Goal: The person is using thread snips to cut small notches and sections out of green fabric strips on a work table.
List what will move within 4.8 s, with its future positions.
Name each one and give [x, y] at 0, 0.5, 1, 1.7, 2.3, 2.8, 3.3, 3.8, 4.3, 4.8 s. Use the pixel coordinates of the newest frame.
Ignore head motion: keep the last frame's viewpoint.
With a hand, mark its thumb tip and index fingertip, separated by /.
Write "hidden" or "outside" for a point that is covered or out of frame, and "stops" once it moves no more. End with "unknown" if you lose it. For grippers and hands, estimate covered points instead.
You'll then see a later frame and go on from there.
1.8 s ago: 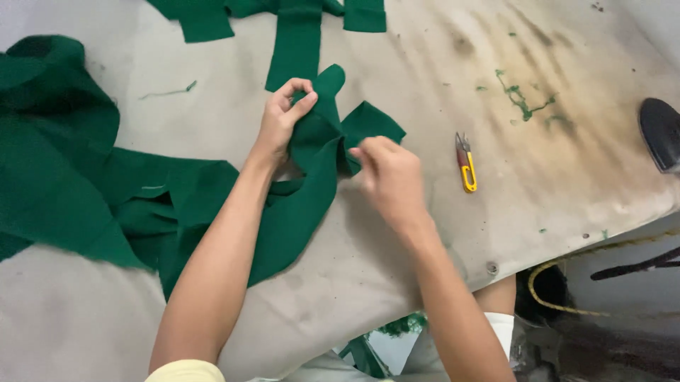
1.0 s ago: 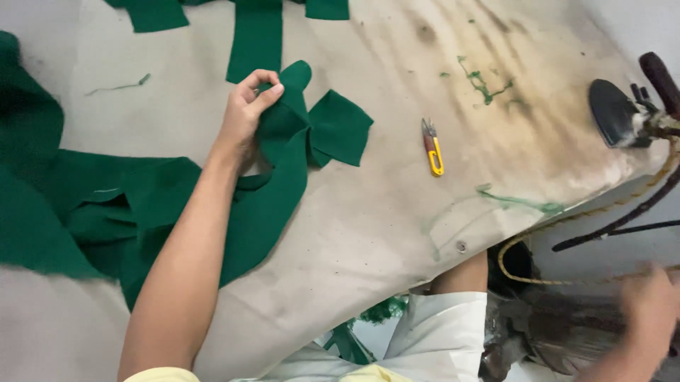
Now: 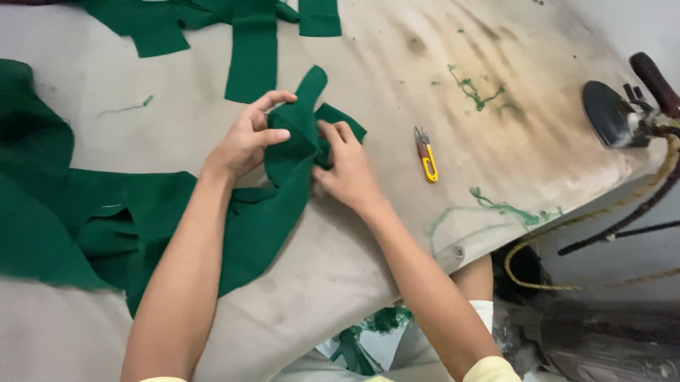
yellow thread snips: [425, 155] [425, 155] [425, 155] [423, 231] [393, 276] [389, 270] [390, 276] [389, 274] [425, 232] hidden
large green fabric piece: [143, 228] [159, 226] [167, 225] [188, 235] [192, 223] [198, 222] [195, 224] [193, 225] [191, 227] [176, 234]
green fabric strip: [331, 122] [354, 121] [374, 153] [372, 162] [372, 162] [372, 162] [372, 162] [372, 162] [372, 162] [414, 157]
left hand: [287, 134]/[290, 96] [345, 173]/[322, 147] [339, 205]/[341, 205] [353, 242]/[352, 249] [351, 245]/[350, 246] [351, 245]/[351, 246] [348, 248]/[350, 248] [348, 248]/[348, 252] [361, 257]/[353, 260] [338, 209]/[317, 207]
right hand: [318, 167]/[319, 126] [385, 137]/[372, 118] [402, 173]/[390, 137] [420, 240]/[410, 237] [397, 271]/[384, 299] [389, 267]/[382, 298] [390, 272]/[384, 304] [389, 269]/[384, 302] [400, 242]/[412, 247] [435, 156]/[437, 167]

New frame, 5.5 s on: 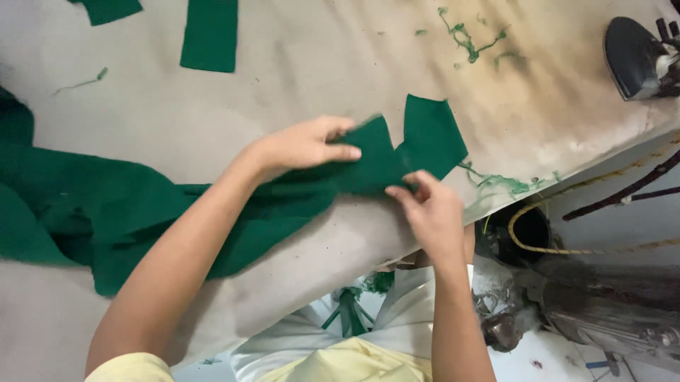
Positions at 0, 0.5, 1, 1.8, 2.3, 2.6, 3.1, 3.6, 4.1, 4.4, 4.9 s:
yellow thread snips: hidden [335, 165] [318, 138] [313, 133] [307, 142] stops
large green fabric piece: [122, 212] [147, 177] [145, 171] [139, 166] [125, 175] [124, 180] [124, 183] [123, 183] [121, 181] [123, 186] [124, 190]
green fabric strip: [414, 154] [394, 139] [385, 135] [377, 125] [376, 125] [378, 129] [383, 142] [372, 140] [371, 137] [376, 144] [384, 145]
left hand: [352, 154]/[364, 147] [352, 97]/[369, 99] [351, 98]/[373, 88] [344, 86]/[366, 85] [343, 93]/[341, 96] [345, 99]/[325, 100] [350, 112]/[344, 111] [340, 100]/[334, 100] [341, 101]/[332, 101] [342, 102]/[334, 102] [350, 105]/[345, 100]
right hand: [389, 189]/[402, 184] [354, 187]/[345, 207] [347, 162]/[331, 179] [337, 179]/[343, 173] [327, 137]/[331, 148] [332, 145]/[335, 156] [340, 161]/[347, 173] [351, 173]/[352, 179] [334, 148]/[331, 169] [348, 180]/[352, 204] [371, 172]/[368, 191]

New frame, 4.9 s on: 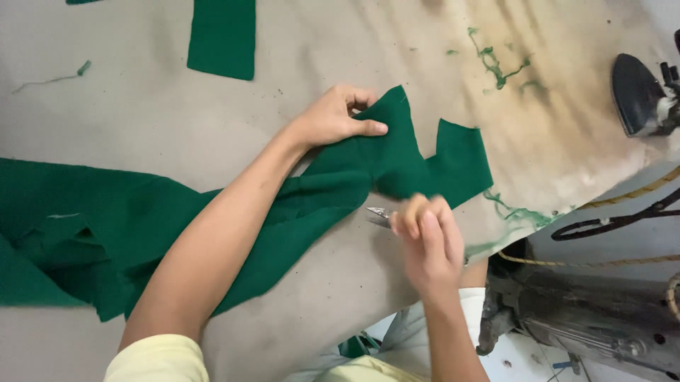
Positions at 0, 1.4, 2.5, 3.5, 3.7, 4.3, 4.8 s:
large green fabric piece: [122, 221] [140, 213] [158, 202] stops
green fabric strip: [430, 178] [443, 109] [461, 92] [436, 146] stops
left hand: [391, 128]/[382, 121] [386, 128]/[391, 107] [414, 121]/[420, 134] [402, 153]/[402, 133] [409, 159]/[411, 138] [401, 130]/[397, 111] [391, 132]/[390, 117]
right hand: [432, 215]/[425, 235] [435, 101]/[447, 115] [475, 81]/[464, 114] [398, 171]/[395, 177] [404, 179]/[401, 185] [418, 169]/[408, 178] [398, 153]/[395, 173]

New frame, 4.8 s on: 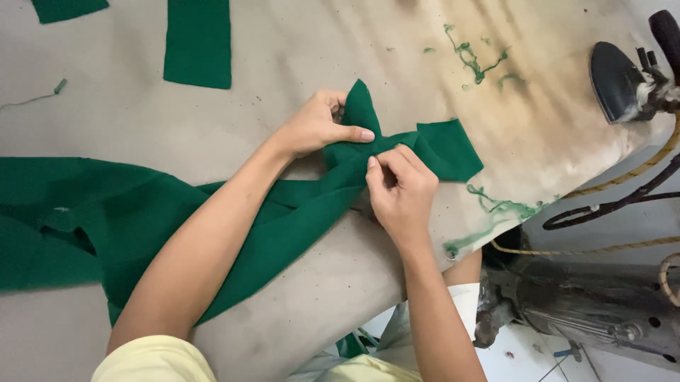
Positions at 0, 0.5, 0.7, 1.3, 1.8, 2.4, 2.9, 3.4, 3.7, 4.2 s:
large green fabric piece: [133, 218] [133, 214] [137, 214] [127, 219] [131, 217] [149, 211] [132, 212] [112, 212] [111, 213] [116, 207]
green fabric strip: [409, 143] [411, 141] [425, 145] [399, 159] [403, 153] [404, 140] [448, 141] [399, 143] stops
left hand: [370, 135]/[368, 120] [370, 121]/[374, 115] [384, 118]/[397, 99] [372, 107]/[381, 93] [377, 148]/[386, 102] [372, 121]/[349, 127] [358, 104]/[358, 106] [259, 30]/[260, 39] [322, 99]/[317, 96] [306, 71]/[307, 80]
right hand: [374, 155]/[373, 175] [392, 168]/[387, 186] [390, 158]/[383, 181] [419, 150]/[416, 159] [371, 109]/[385, 97] [402, 73]/[404, 86] [375, 81]/[403, 59] [307, 144]/[334, 91] [299, 143]/[338, 83] [299, 142]/[340, 81]

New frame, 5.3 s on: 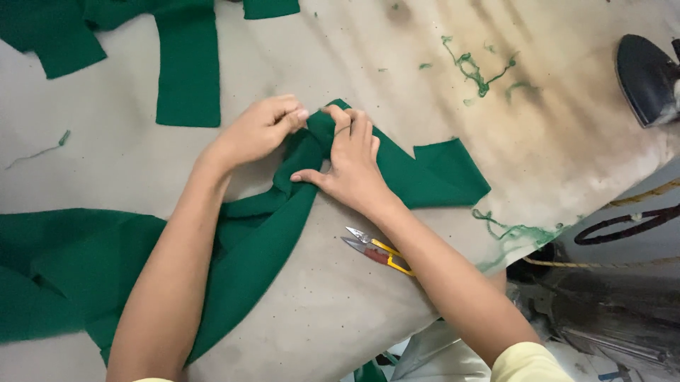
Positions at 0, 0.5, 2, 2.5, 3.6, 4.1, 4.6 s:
yellow thread snips: [377, 250] [377, 250] [447, 190] [438, 203] [401, 304] [402, 313] [399, 303]
large green fabric piece: [96, 265] [94, 261] [95, 303] outside [178, 332] [173, 332] [165, 327]
green fabric strip: [397, 170] [399, 171] [389, 192] [405, 256] [425, 212] stops
left hand: [303, 108]/[290, 133] [288, 99]/[275, 122] [305, 216]/[296, 171] [350, 359]/[355, 339] [383, 290]/[392, 233] [382, 292]/[393, 235] [378, 296]/[390, 238]
right hand: [293, 179]/[324, 111] [293, 180]/[331, 104] [452, 199]/[455, 196] [439, 221]/[445, 186] [405, 290]/[382, 313] [409, 296]/[386, 320] [404, 288]/[385, 313]

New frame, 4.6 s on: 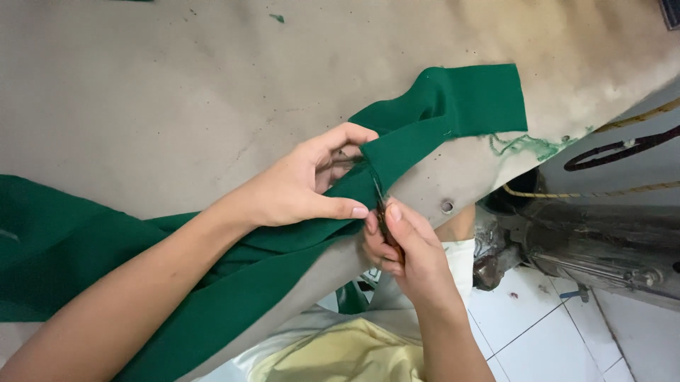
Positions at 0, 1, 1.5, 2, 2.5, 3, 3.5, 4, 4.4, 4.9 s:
yellow thread snips: [385, 218] [366, 234] [348, 234] [340, 238] [345, 250] [447, 279] [549, 179] [652, 216] stops
large green fabric piece: [96, 244] [35, 275] outside outside outside outside [50, 358] outside outside outside
green fabric strip: [420, 111] [416, 112] [411, 112] [404, 115] [411, 119] [400, 121] [405, 123] [416, 125] [411, 133] [292, 83]
left hand: [361, 211]/[377, 145] [353, 213]/[375, 146] [353, 210]/[376, 148] [350, 215]/[378, 152] [349, 222]/[385, 160] [332, 151]/[336, 115] [365, 217]/[383, 203] [370, 197]/[374, 198] [325, 136]/[333, 137] [118, 61]/[138, 68]
right hand: [391, 202]/[369, 230] [393, 202]/[373, 230] [386, 194]/[368, 224] [386, 190]/[378, 223] [387, 188]/[373, 219] [436, 234]/[419, 217] [480, 154]/[533, 115] [395, 234]/[402, 232] [562, 249]/[545, 258] [588, 268]/[610, 262]

